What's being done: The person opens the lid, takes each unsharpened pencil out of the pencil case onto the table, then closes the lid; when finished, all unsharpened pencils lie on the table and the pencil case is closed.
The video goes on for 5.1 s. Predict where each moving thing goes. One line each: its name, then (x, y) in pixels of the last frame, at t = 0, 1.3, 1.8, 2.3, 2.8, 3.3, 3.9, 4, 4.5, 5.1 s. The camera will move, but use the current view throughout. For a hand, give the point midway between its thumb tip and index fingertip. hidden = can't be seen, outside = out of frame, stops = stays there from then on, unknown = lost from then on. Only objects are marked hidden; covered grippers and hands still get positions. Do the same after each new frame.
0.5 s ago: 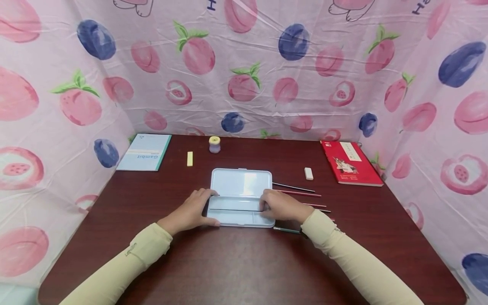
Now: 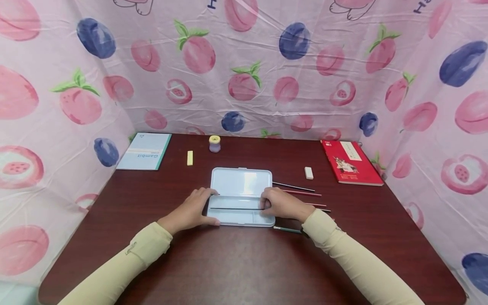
dark green unsharpened pencil: (238, 208) (280, 183) (290, 174) (291, 175) (294, 180) stops
left hand: (223, 209) (224, 209) (224, 209) (224, 209) (224, 209) (224, 209) (224, 209) (224, 209) (224, 209) (222, 199)
right hand: (267, 212) (306, 195) (315, 187) (315, 185) (312, 185) (311, 186) (309, 185) (305, 184) (277, 169) (268, 170)

